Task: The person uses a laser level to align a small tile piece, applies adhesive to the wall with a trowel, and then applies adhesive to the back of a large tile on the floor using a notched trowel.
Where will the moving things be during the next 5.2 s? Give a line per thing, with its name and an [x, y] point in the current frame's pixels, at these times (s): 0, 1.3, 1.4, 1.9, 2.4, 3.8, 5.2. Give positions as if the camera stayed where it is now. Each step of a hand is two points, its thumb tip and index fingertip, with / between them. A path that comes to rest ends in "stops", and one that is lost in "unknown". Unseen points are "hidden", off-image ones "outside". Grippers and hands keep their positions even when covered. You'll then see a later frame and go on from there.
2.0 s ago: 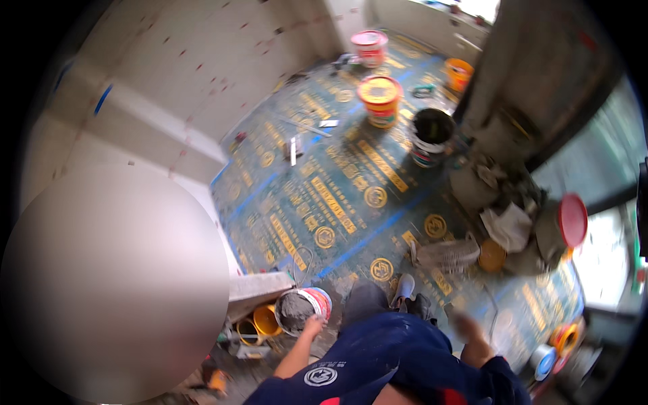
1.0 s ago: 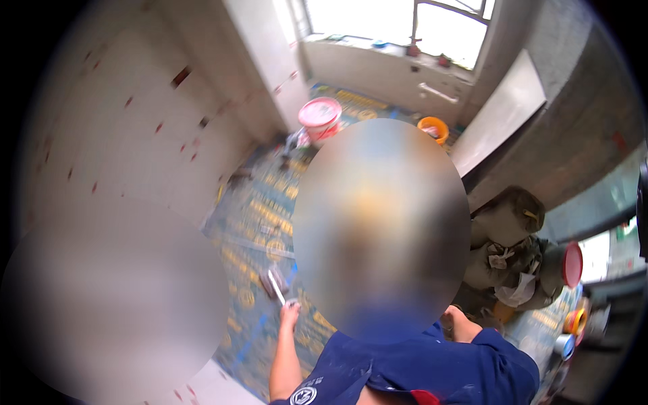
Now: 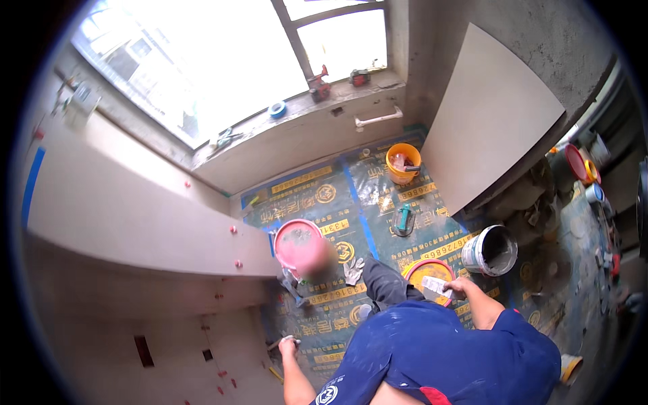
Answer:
small whitish rectangular block: [436, 287] [393, 85] [393, 83] [392, 92] [397, 89] [398, 93] [399, 88]
small black and red laser level: [358, 77] [358, 77] [358, 77] [358, 77] [358, 77] [368, 80] [398, 70]
left hand: [292, 339]/[293, 335] [297, 163]/[299, 166] [300, 157]/[301, 160] [353, 93]/[350, 91] [366, 88]/[365, 76] [365, 87]/[364, 78] [396, 76]/[391, 69]
right hand: [443, 288]/[448, 291] [400, 89]/[400, 79] [402, 87]/[400, 76] [407, 88]/[398, 80] [389, 90]/[385, 83] [389, 95]/[386, 89] [393, 156]/[404, 155]

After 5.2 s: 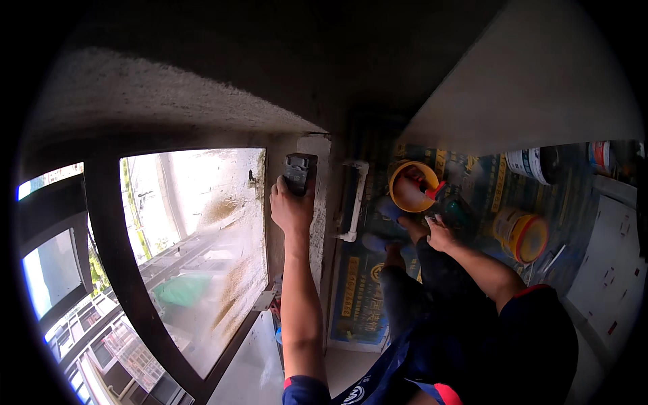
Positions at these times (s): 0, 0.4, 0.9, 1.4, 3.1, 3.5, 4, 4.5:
small black and red laser level: [299, 172] [317, 168] [269, 197] [270, 216] [271, 225] stops
laser level with red mounting bracket: [275, 304] [275, 304] [275, 304] [275, 304] [302, 179] [301, 172] stops
left hand: [312, 183]/[283, 179] [324, 181]/[299, 169] [280, 209]/[261, 205] [284, 226]/[258, 221] [307, 182]/[287, 180] [308, 178]/[277, 169] [314, 181]/[276, 173] [313, 179]/[271, 171]
right hand: [428, 237]/[427, 215] [428, 227]/[430, 210] [424, 226]/[424, 215] [449, 231]/[450, 223] [319, 245]/[307, 245] stops

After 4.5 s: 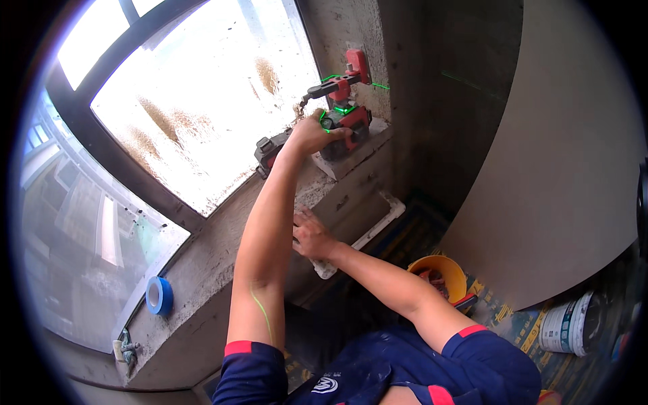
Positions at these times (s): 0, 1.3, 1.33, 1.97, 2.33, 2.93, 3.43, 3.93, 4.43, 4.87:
left hand: [349, 135]/[321, 113] [296, 110]/[331, 122] [296, 110]/[331, 122] [299, 113]/[329, 125] [301, 110]/[333, 120] [301, 112]/[329, 119] [304, 108]/[335, 118] [303, 109]/[331, 118] [304, 110]/[334, 117] [304, 110]/[338, 118]
right hand: [288, 243]/[278, 224] [338, 165]/[377, 137] [335, 166]/[375, 137] [332, 167]/[373, 134] [331, 167]/[369, 131] [329, 165]/[369, 130] [331, 163]/[369, 130] [331, 166]/[369, 130] [333, 165]/[371, 133] [334, 165]/[375, 132]

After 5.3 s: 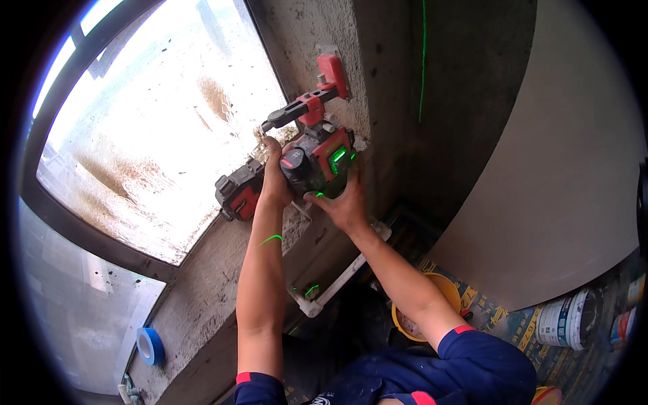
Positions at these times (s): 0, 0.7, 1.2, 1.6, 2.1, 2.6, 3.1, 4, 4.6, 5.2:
laser level with red mounting bracket: [317, 160] [336, 152] [338, 137] [346, 139] [329, 149] [321, 154] [324, 153] [325, 154] [339, 138] [336, 137]
left hand: [265, 139]/[301, 142] [289, 143]/[302, 146] [314, 218]/[297, 203] [334, 335]/[324, 324] [303, 357]/[299, 351] [303, 358]/[298, 353] [301, 360]/[296, 354] [292, 283]/[276, 268] [329, 165]/[310, 153] [334, 171]/[304, 158]
right hand: [307, 198]/[349, 154] [329, 179]/[337, 158] [330, 164]/[338, 147] [328, 168]/[336, 149] [310, 187]/[348, 145] [305, 190]/[344, 148] [306, 190]/[347, 149] [306, 189]/[344, 148] [333, 170]/[352, 139] [332, 162]/[341, 139]

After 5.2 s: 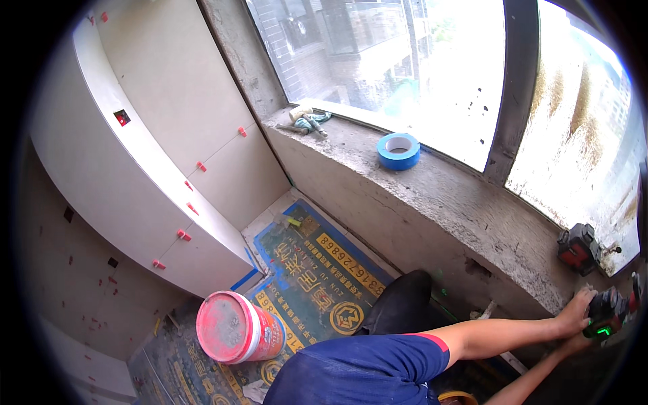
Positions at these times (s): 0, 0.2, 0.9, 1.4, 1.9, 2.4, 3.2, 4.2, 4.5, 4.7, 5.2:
laser level with red mounting bracket: [605, 313] [606, 314] [606, 316] [608, 317] [607, 317] [608, 318] [602, 346] [589, 287] [589, 287] [595, 315] [602, 320]
left hand: [585, 321]/[594, 290] [585, 321]/[594, 293] [584, 321]/[594, 297] [586, 322]/[595, 298] [585, 322]/[595, 297] [585, 324]/[595, 297] [590, 342]/[602, 304] [580, 317]/[586, 283] [574, 292]/[580, 261] [581, 313]/[590, 279] [578, 328]/[595, 299]
right hand: [587, 314]/[602, 316] [586, 315]/[600, 316] [587, 319]/[597, 317] [589, 321]/[597, 318] [589, 322]/[596, 318] [590, 324]/[597, 321] [583, 344]/[595, 348] [555, 336]/[564, 356] [571, 305]/[581, 326] [582, 323]/[592, 330] [589, 334]/[598, 333]

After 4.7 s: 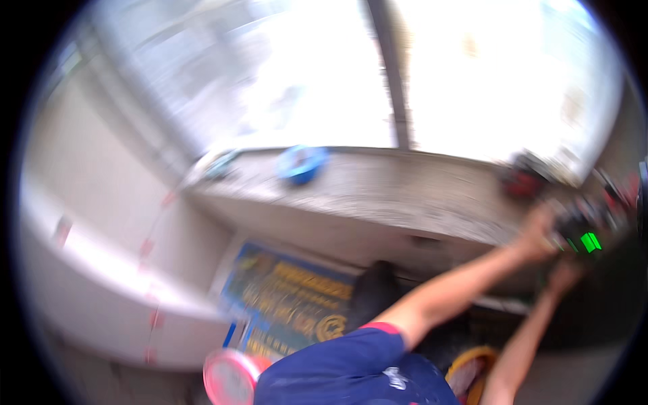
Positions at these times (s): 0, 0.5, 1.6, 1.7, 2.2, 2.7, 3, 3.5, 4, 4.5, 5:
laser level with red mounting bracket: [580, 228] [591, 228] [594, 227] [594, 227] [592, 227] [595, 227] stops
left hand: [560, 238]/[555, 203] [564, 252]/[570, 218] [566, 256]/[567, 215] [566, 255]/[567, 215] [565, 255]/[564, 212] [567, 254]/[570, 219] stops
right hand: [568, 245]/[583, 244] [581, 249]/[591, 243] [585, 250]/[594, 246] [584, 250]/[594, 247] [581, 253]/[592, 245] [582, 251]/[593, 245] [583, 251]/[593, 246] [586, 250]/[597, 246] [585, 250]/[597, 245] [586, 252]/[596, 245] [587, 258]/[593, 244]

